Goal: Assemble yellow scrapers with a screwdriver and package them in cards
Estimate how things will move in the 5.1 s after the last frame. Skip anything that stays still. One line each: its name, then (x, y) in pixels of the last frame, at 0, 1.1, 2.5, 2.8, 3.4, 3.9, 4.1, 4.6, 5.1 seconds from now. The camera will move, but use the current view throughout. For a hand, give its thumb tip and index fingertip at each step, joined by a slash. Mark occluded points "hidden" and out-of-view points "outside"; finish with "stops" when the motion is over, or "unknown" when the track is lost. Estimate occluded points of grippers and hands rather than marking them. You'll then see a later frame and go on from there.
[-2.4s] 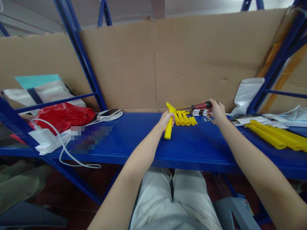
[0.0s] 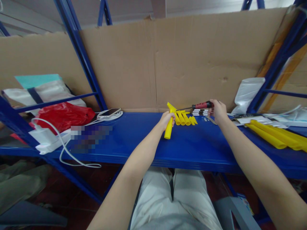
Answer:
yellow T-shaped scraper: (170, 122) (171, 123) (175, 124) (177, 124) stops
red and black screwdriver: (198, 106) (202, 106) (183, 125) stops
left hand: (175, 117)/(173, 114) (178, 118)/(176, 114) (181, 120)/(181, 116) (184, 121)/(183, 117) (182, 122)/(182, 118) (181, 121)/(181, 118) (181, 121)/(181, 118) (183, 120)/(182, 117) (185, 118)/(186, 116)
right hand: (209, 97)/(211, 102) (216, 96)/(218, 101) (187, 116)/(189, 117) (187, 115)/(189, 115) (189, 115)/(190, 116) (209, 114)/(208, 116) (209, 118)/(208, 120) (200, 111)/(199, 113) (192, 110)/(185, 111)

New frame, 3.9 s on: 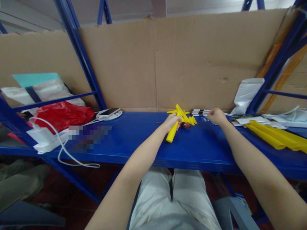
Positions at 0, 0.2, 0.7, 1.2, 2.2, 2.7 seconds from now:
left hand: (181, 121)/(180, 118) (181, 121)/(181, 118) (183, 120)/(182, 117) (185, 118)/(186, 116) (183, 118)/(183, 116) (174, 116)/(166, 110)
right hand: (208, 114)/(207, 116) (209, 118)/(208, 120) (200, 111)/(199, 113) (192, 110)/(184, 111) (211, 112)/(203, 112) (205, 111)/(204, 110)

